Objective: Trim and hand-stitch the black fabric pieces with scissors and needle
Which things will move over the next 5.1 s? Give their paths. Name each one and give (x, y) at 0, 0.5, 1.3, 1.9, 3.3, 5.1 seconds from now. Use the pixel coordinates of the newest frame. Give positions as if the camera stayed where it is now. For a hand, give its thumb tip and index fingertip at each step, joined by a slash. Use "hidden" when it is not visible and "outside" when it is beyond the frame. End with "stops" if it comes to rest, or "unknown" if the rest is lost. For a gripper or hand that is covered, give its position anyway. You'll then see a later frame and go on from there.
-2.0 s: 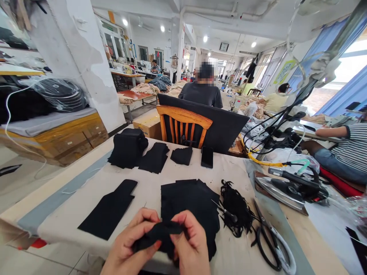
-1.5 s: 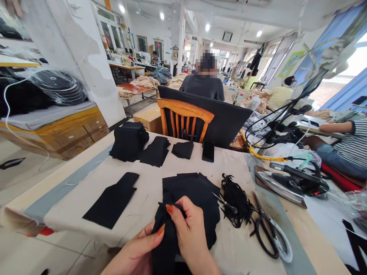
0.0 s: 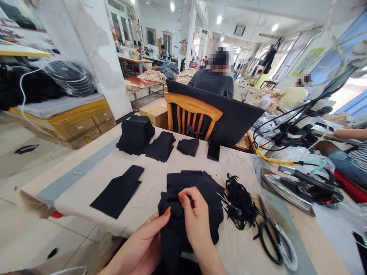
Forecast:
black sewn fabric piece: (173, 229) (172, 228) (171, 225) (173, 226) (166, 210) (154, 226)
left hand: (173, 213)/(175, 210) (172, 212)/(171, 209) (171, 209)/(170, 205) (171, 210)/(173, 205) (177, 215)/(177, 209) (159, 219)/(150, 220)
right hand: (184, 195)/(181, 204) (180, 206)/(178, 211) (182, 207)/(179, 213) (184, 207)/(181, 211) (183, 210)/(179, 215) (176, 225)/(165, 218)

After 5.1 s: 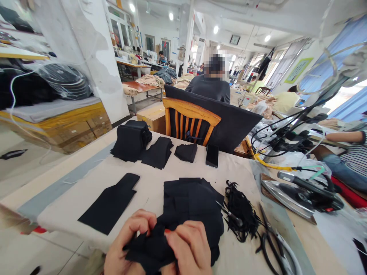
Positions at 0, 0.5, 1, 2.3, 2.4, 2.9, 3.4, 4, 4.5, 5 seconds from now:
black sewn fabric piece: (150, 249) (149, 250) (160, 237) (160, 237) (159, 239) (165, 247) (176, 233) (167, 239) (166, 242) (161, 243)
left hand: (156, 239)/(146, 241) (158, 238)/(158, 238) (159, 236)/(162, 234) (160, 220)/(160, 219) (161, 224)/(161, 220) (162, 231)/(164, 230) (156, 217)/(156, 213) (168, 220)/(171, 215) (165, 222)/(168, 226) (162, 216)/(161, 226)

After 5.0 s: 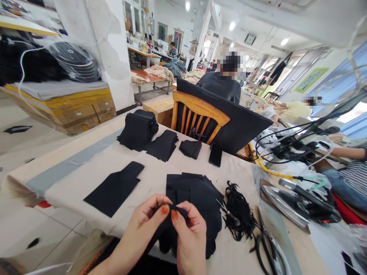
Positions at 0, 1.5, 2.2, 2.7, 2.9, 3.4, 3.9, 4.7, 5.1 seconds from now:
black sewn fabric piece: (167, 231) (165, 234) (164, 231) (160, 239) (161, 240) (167, 242) (185, 238) (179, 239) (180, 244)
left hand: (170, 206)/(167, 215) (172, 208)/(171, 214) (164, 206)/(160, 217) (165, 216)/(169, 216) (165, 217)/(170, 217) (173, 220)/(175, 226) (186, 216)/(184, 224) (180, 213)/(179, 223) (183, 221)/(182, 231)
right hand: (174, 210)/(174, 214) (178, 208)/(178, 207) (178, 207)/(179, 225) (172, 217)/(168, 237) (171, 222)/(162, 233) (178, 227)/(173, 237) (191, 213)/(189, 226) (190, 215)/(184, 225) (192, 215)/(189, 235)

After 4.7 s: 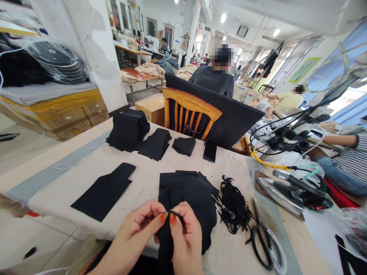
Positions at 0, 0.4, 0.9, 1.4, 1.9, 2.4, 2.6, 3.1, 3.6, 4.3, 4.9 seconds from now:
black sewn fabric piece: (165, 241) (167, 245) (161, 238) (157, 248) (157, 250) (156, 248) (157, 252) (156, 249) (151, 244) (145, 244) (163, 253)
dark-handled awl with metal point: (225, 209) (225, 209) (225, 209) (225, 209) (225, 209) (225, 209) (225, 209) (225, 209) (225, 209) (225, 209) (219, 201)
left hand: (167, 213)/(167, 223) (170, 221)/(169, 231) (159, 210)/(158, 219) (157, 224)/(161, 221) (155, 228)/(161, 222) (157, 222)/(162, 224) (160, 222)/(163, 232) (161, 222)/(164, 216) (155, 206)/(146, 229) (151, 220)/(154, 208) (173, 229)/(171, 231)
right hand: (177, 214)/(171, 225) (180, 214)/(177, 235) (172, 213)/(169, 219) (166, 220)/(163, 226) (165, 221)/(162, 229) (166, 220)/(164, 231) (171, 215)/(168, 234) (168, 222)/(165, 226) (165, 220)/(162, 233) (159, 215)/(157, 222) (227, 206)/(222, 204)

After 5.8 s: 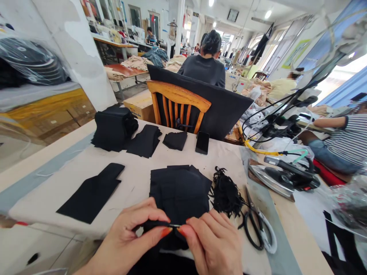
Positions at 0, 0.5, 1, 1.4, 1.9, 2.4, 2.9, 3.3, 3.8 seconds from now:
black sewn fabric piece: (158, 241) (158, 243) (159, 248) (157, 251) (158, 251) (151, 239) (136, 229) (109, 230) (107, 231)
dark-handled awl with metal point: (175, 226) (174, 226) (172, 230) (169, 227) (171, 230) (211, 187) (218, 208) stops
left hand: (167, 224)/(171, 229) (168, 223)/(171, 228) (165, 228)/(167, 238) (166, 228)/(166, 242) (163, 229)/(165, 241) (159, 225)/(161, 213) (136, 219)/(129, 231) (114, 200)/(118, 191) (94, 218)/(105, 209)
right hand: (185, 225)/(187, 229) (182, 224)/(185, 231) (177, 227)/(187, 234) (176, 227)/(166, 265) (177, 228)/(185, 245) (212, 192)/(209, 190) (145, 211)/(151, 218) (133, 197)/(132, 204) (124, 203)/(115, 204)

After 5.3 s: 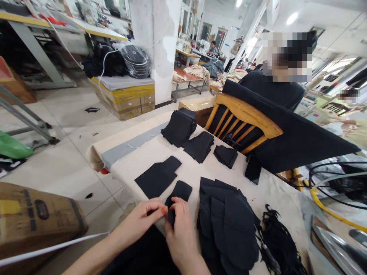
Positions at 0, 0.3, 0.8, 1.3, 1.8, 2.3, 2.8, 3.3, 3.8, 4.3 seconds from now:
black sewn fabric piece: (171, 214) (175, 215) (175, 214) (163, 217) (160, 223) (159, 222) (168, 224) (169, 220) (175, 218) (179, 215)
left hand: (166, 206)/(164, 219) (169, 203)/(176, 197) (167, 197)/(175, 193) (164, 193)/(171, 193) (165, 189)/(165, 194) (164, 188)/(164, 191) (167, 205)/(174, 198) (163, 210)/(171, 202) (168, 206)/(182, 203) (183, 214)/(181, 217)
right hand: (169, 218)/(170, 205) (183, 201)/(178, 197) (179, 204)/(173, 202) (176, 206)/(169, 206) (176, 208)/(170, 195) (177, 210)/(170, 195) (183, 207)/(173, 203) (178, 190)/(178, 194) (198, 200)/(193, 198) (194, 217)/(187, 218)

